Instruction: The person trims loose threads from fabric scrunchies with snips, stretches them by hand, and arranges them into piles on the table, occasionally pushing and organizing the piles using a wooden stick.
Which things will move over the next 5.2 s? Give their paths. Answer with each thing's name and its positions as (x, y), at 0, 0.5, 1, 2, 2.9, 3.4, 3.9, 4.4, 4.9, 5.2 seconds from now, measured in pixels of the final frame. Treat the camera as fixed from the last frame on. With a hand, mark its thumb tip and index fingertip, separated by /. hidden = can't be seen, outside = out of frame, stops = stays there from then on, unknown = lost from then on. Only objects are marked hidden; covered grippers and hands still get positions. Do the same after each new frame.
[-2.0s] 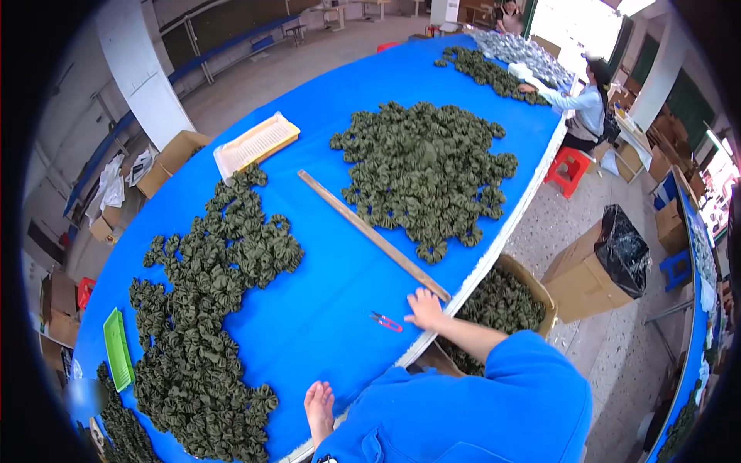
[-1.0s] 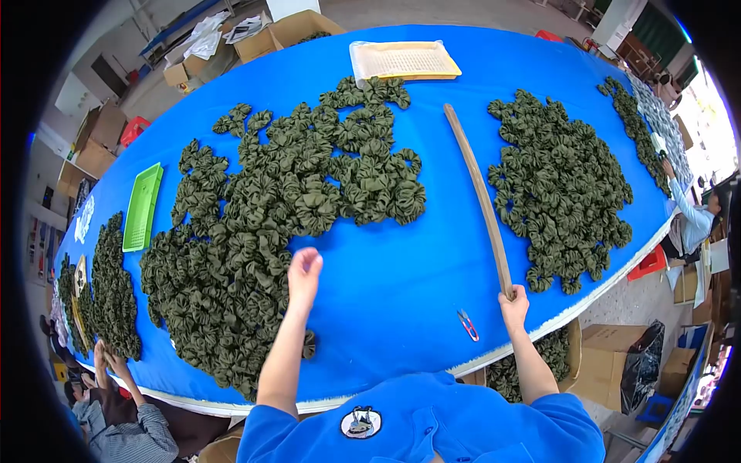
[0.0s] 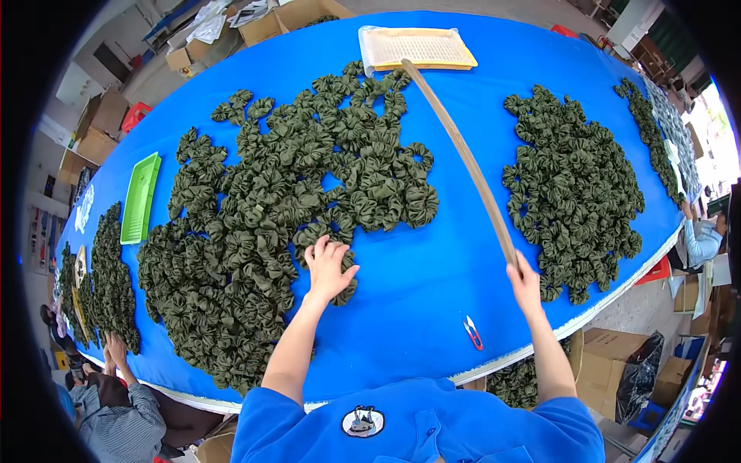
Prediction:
long wooden stick: (470, 162) (455, 166) (458, 258) (383, 80) (364, 165) (329, 97) (271, 106) (300, 160) (239, 112) (215, 171)
large pile of dark green scrunchies: (269, 220) (271, 219) (270, 238) (295, 218) (311, 263) (304, 276) (292, 282) (283, 277) stops
left hand: (354, 267)/(345, 247) (383, 204)/(367, 178) (395, 283)/(382, 268) (263, 133)/(237, 135) (275, 207)/(274, 187) (276, 233)/(270, 212) (278, 233)/(268, 210) (226, 201)/(199, 196) (238, 229)/(214, 222) (240, 229)/(209, 221)
right hand: (510, 274)/(514, 255) (510, 250)/(511, 230) (522, 372)/(527, 343) (430, 129)/(431, 115) (453, 233)/(450, 223) (412, 150)/(409, 136) (341, 114)/(338, 108) (402, 129)/(383, 122) (300, 117)/(302, 109) (283, 143)/(282, 139)

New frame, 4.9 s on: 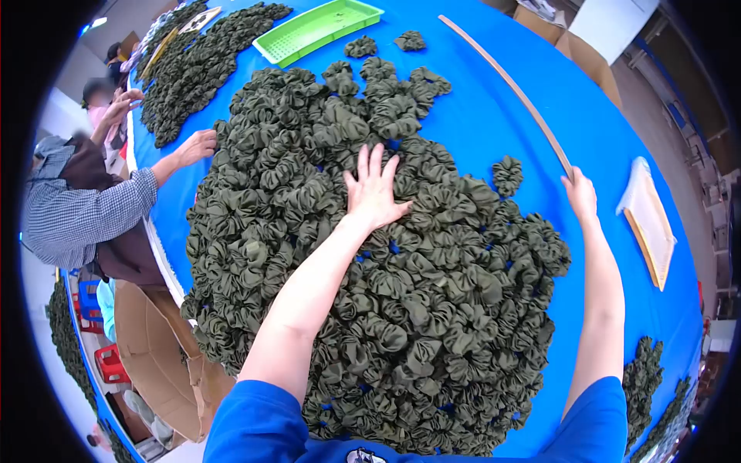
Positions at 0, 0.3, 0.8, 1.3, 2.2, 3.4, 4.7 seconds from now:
long wooden stick: (519, 93) (434, 106) (522, 236) (559, 400) outside stops
large pile of dark green scrunchies: (370, 260) (373, 264) (391, 300) (380, 323) stops
dark green scrunchie: hidden hidden hidden hidden hidden outside (410, 412)
left hand: (404, 200)/(388, 157) (406, 202)/(386, 152) (388, 325)/(382, 285) (328, 453)/(312, 434) (285, 381)/(254, 373) (263, 400)/(234, 376) outside
right hand: (566, 183)/(572, 177) (527, 179)/(530, 174) (581, 349)/(586, 341) (515, 453)/(522, 450) outside outside outside

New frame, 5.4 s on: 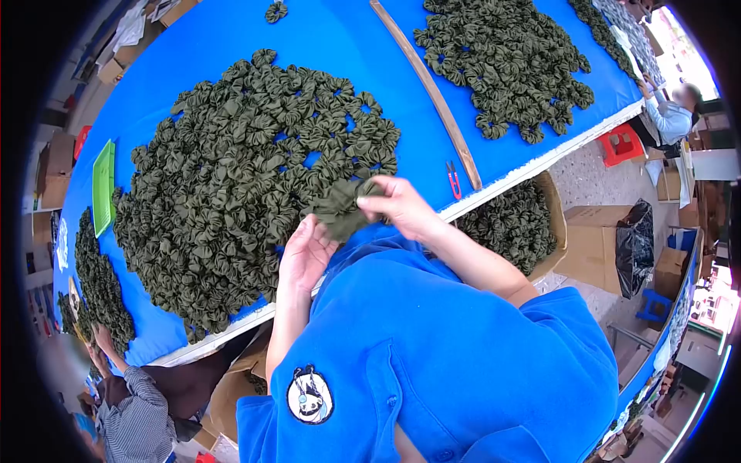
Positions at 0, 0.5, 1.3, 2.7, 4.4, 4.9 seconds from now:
dark green scrunchie: hidden (379, 205) (337, 196) (425, 180) (413, 192) (414, 193)
left hand: (300, 223)/(309, 217) (315, 241)/(315, 234) (329, 208)/(332, 189) (163, 430)/(203, 433) outside/(550, 442) outside
right hand: (369, 192)/(368, 185) (403, 198)/(400, 190) (349, 193)/(342, 185) (425, 170)/(422, 167) (413, 179)/(411, 179) (414, 181)/(411, 183)

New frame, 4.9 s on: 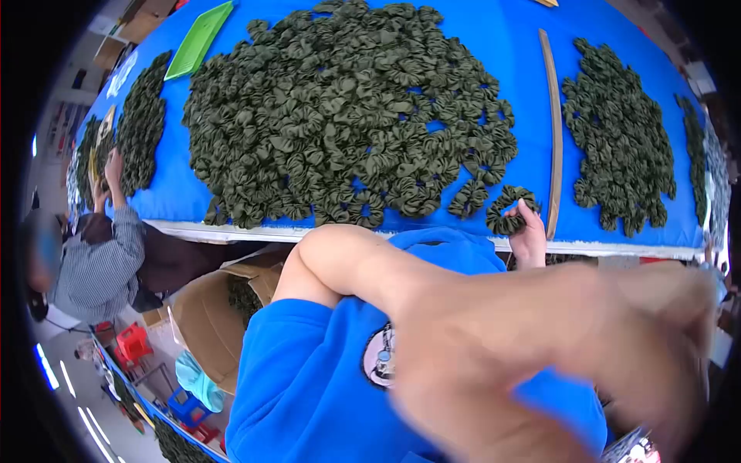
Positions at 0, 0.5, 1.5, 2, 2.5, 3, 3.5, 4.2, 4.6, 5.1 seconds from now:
dark green scrunchie: (468, 198) (468, 198) (468, 198) (467, 165) (447, 141) (471, 174) hidden hidden hidden hidden
dark green scrunchie: hidden hidden hidden hidden hidden hidden (491, 165) (456, 146) (470, 145) (457, 159)
left hand: (642, 425)/(661, 405) (638, 327)/(649, 332) (354, 180)/(359, 179) (441, 178)/(435, 155) (427, 144)/(440, 141) (441, 179)/(455, 170) (409, 185)/(408, 176) (433, 146)/(434, 137) (419, 131)/(437, 121) (443, 141)/(445, 129)
right hand: (522, 201)/(518, 201) (518, 200)/(515, 201) (518, 192)/(521, 183) (481, 175)/(483, 163) (492, 150)/(483, 143) (498, 171)/(489, 160) (572, 143)/(576, 139) (484, 135)/(481, 129) (511, 134)/(499, 128) (479, 170)/(473, 149)

